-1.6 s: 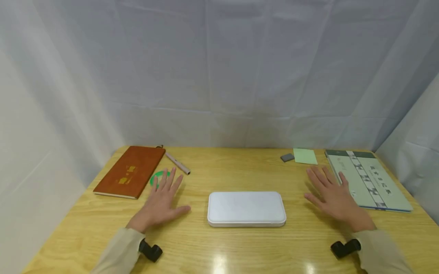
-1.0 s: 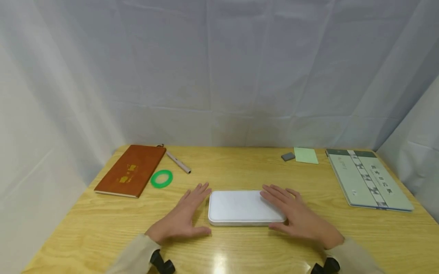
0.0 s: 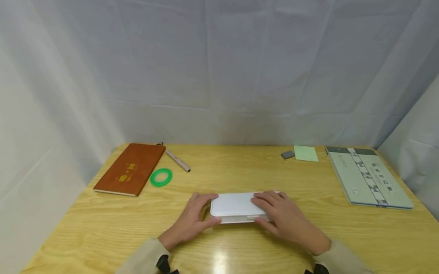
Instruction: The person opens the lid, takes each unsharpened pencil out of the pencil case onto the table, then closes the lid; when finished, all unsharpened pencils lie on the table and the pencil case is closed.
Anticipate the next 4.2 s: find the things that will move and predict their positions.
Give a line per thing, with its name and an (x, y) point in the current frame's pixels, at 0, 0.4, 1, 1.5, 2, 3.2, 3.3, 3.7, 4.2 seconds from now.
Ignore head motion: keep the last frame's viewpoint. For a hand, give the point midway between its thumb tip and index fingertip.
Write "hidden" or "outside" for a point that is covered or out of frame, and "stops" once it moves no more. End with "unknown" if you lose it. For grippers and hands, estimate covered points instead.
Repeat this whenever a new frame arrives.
right hand: (245, 206) (245, 205) (246, 206) (249, 204) (246, 171) (253, 202) (253, 203) (253, 205) (259, 201)

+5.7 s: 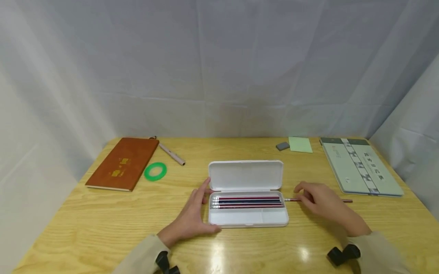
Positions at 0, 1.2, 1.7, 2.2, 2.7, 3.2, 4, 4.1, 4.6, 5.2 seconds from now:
red pencil: (246, 199) (246, 198) (247, 198) (279, 195) (319, 202) stops
dark blue pencil: (246, 201) (246, 201) (246, 201) (246, 201) (246, 201) (246, 201) (246, 201) (246, 200) (247, 199) (280, 196)
right hand: (288, 194) (242, 197) (243, 196) (275, 193) (311, 202) (310, 199) (254, 199) (250, 198) (247, 197) (282, 196)

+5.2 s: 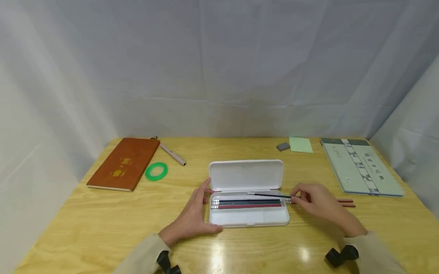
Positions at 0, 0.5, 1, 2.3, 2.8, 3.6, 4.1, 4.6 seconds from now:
dark blue pencil: (281, 196) (321, 203) (321, 206) (319, 202) stops
dark blue pencil: (247, 201) (247, 201) (247, 201) (247, 200) (248, 199) (281, 194) (325, 206) (320, 207)
right hand: (283, 196) (321, 204) (321, 205) (251, 196) (248, 199) (280, 193) (326, 206) (318, 206)

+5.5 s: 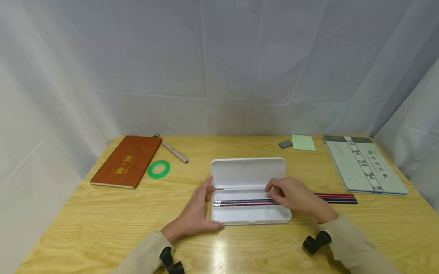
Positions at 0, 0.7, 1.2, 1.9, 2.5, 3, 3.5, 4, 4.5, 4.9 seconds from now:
blue pencil: (249, 200) (249, 198) (276, 191) (330, 210) (323, 205) stops
teal green pencil: (248, 202) (248, 202) (248, 202) (248, 202) (248, 202) (248, 202) (248, 199) (249, 198) (294, 196) (324, 210)
right hand: (260, 193) (247, 196) (275, 191) (327, 208) (311, 201) (281, 197) (252, 198) (251, 198) (294, 196) (324, 209)

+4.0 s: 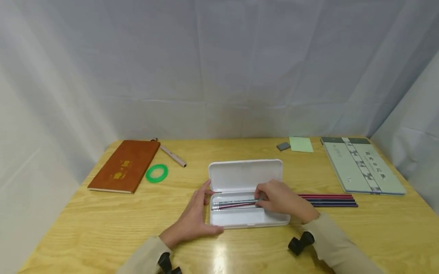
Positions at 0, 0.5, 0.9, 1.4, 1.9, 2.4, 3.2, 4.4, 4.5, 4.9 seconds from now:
teal green pencil: (248, 201) (293, 198) (324, 211) (322, 209) stops
red pencil: (246, 205) (246, 205) (246, 205) (246, 205) (246, 205) (245, 203) (268, 202) (324, 211) stops
right hand: (250, 200) (293, 198) (323, 211) (318, 205) (282, 201) (251, 198) (268, 199) (317, 209) (311, 208) (286, 198)

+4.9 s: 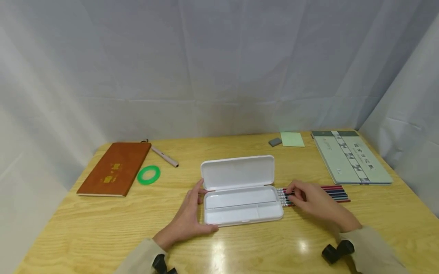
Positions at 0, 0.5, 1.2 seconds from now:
right hand: (279, 194) (263, 161) (263, 203)

